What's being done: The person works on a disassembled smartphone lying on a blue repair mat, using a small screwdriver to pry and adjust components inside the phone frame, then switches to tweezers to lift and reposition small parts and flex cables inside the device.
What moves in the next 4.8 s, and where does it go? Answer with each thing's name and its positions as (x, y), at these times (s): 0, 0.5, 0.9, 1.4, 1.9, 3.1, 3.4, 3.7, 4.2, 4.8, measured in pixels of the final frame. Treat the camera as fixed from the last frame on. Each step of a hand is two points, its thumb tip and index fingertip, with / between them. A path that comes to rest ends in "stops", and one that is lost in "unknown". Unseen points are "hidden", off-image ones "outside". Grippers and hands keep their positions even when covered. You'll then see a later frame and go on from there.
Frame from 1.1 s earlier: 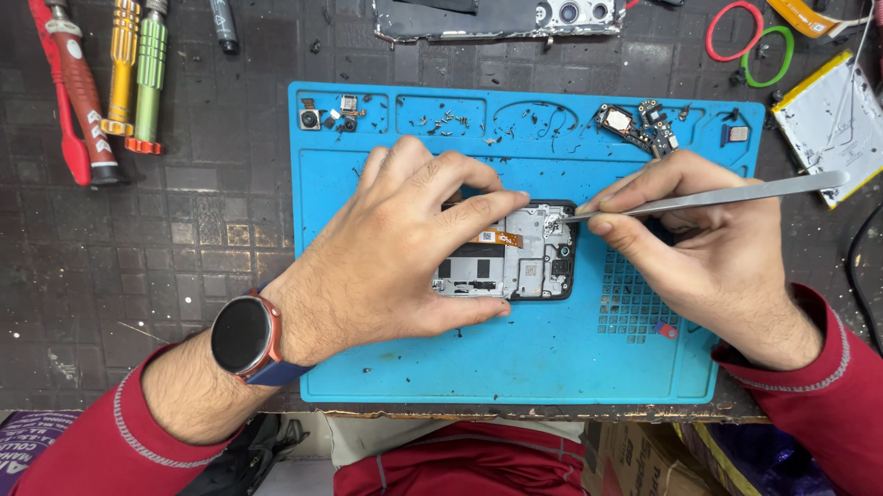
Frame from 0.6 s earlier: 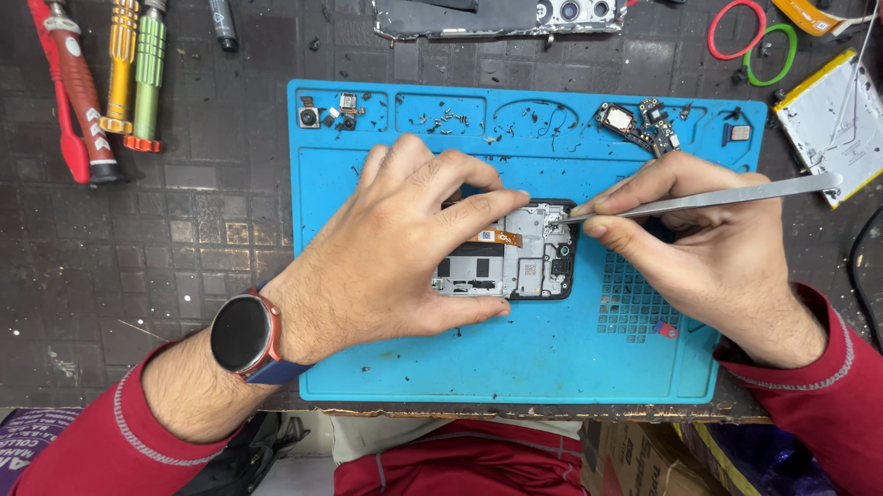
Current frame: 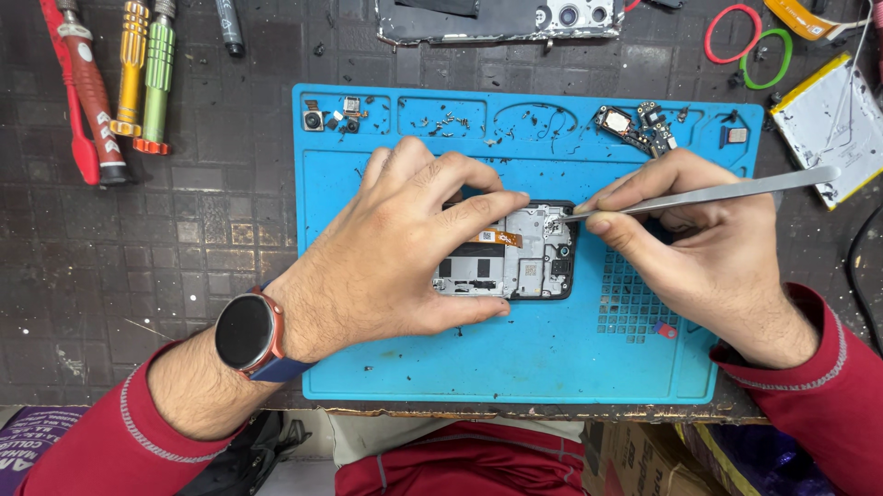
metal tweezers: (701, 196) (698, 202) (705, 200) (700, 205) (694, 245) (678, 275) (687, 240) (671, 250) (658, 216) (659, 237)
disassembled smartphone frame: (490, 254) (489, 251) (489, 252) (489, 252) (485, 251) (484, 252) (485, 252) (484, 251) (481, 271) (489, 283)
right hand: (598, 222)/(614, 206) (595, 228)/(614, 208) (599, 227)/(620, 207) (592, 230)/(611, 214) (599, 249)/(589, 240) (686, 302)/(617, 252) (680, 245)/(642, 239) (666, 283)/(634, 238) (683, 232)/(647, 196) (614, 254)/(638, 227)

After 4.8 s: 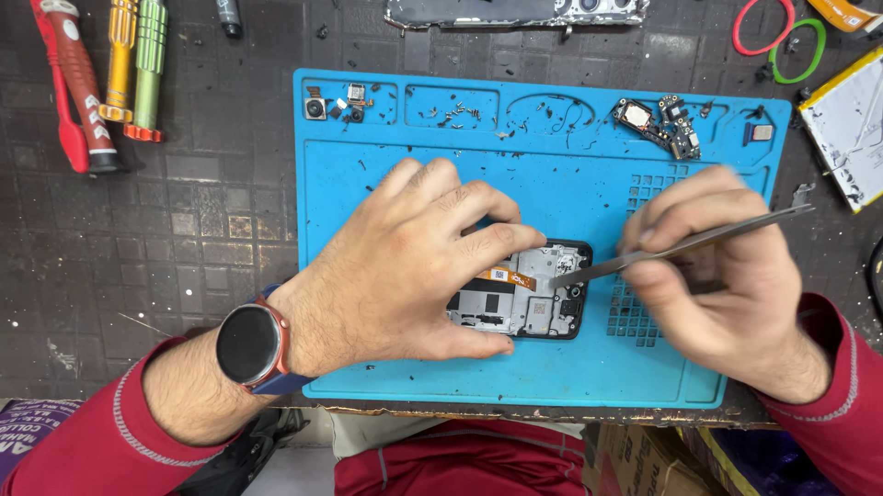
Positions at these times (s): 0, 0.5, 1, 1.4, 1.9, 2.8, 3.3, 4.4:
metal tweezers: (683, 245) (707, 216) (696, 207) (698, 204) (702, 202) (700, 211) (705, 211) (694, 210)
right hand: (634, 260)/(660, 233) (665, 232)/(685, 207) (650, 222)/(662, 206) (653, 219)/(669, 203) (653, 217)/(665, 202) (648, 224)/(659, 208) (652, 221)/(667, 204) (639, 227)/(648, 218)

